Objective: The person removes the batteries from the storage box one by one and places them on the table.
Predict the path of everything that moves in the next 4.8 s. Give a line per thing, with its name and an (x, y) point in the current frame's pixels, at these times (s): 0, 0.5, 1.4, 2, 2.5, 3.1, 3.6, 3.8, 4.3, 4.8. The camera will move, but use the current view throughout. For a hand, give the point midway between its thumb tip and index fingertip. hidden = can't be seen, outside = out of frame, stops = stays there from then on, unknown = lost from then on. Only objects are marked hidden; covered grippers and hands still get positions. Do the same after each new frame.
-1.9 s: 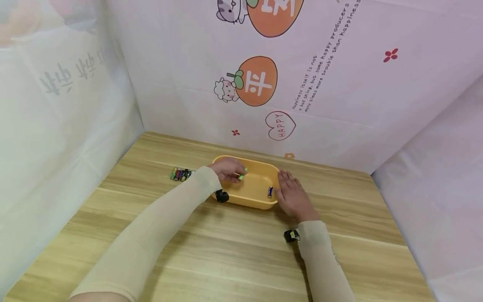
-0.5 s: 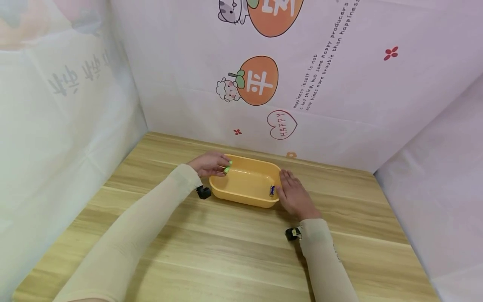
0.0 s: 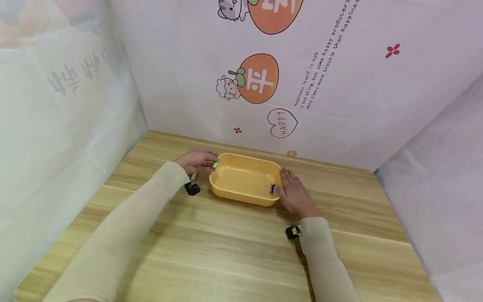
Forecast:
light green battery: (216, 164) (206, 163) (186, 163) (178, 165) (172, 166) stops
left hand: (224, 158) (214, 157) (193, 157) (185, 159) (178, 160) (175, 164) stops

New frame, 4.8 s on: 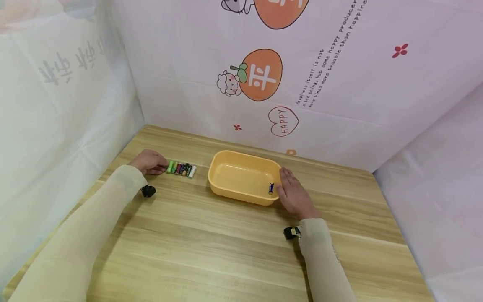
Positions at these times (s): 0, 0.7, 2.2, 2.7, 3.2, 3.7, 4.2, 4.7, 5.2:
left hand: (172, 163) (184, 156) (229, 154) (240, 159) (250, 163) (257, 168) (265, 172) (270, 175) (274, 181)

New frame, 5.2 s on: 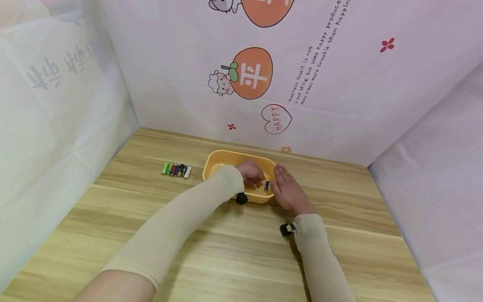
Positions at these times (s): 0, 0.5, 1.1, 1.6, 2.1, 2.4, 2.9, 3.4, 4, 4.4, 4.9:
dark blue battery: (267, 185) (267, 185) (269, 188) (264, 181) (262, 174) (258, 172) (250, 169) (242, 166) (228, 163) (216, 161) (202, 161)
left hand: (268, 179) (272, 182) (276, 184) (273, 179) (270, 171) (266, 166) (257, 163) (249, 161) (235, 157) (224, 156) (208, 155)

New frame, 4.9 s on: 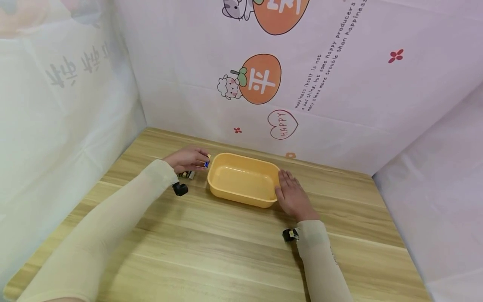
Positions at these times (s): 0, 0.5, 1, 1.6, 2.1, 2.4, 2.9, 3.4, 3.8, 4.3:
dark blue battery: (208, 163) (198, 165) (188, 166) (176, 163) (163, 161) (162, 164) (163, 166) stops
left hand: (214, 157) (204, 159) (194, 161) (182, 158) (169, 156) (168, 159) (169, 160) (171, 160) (171, 162) (173, 164)

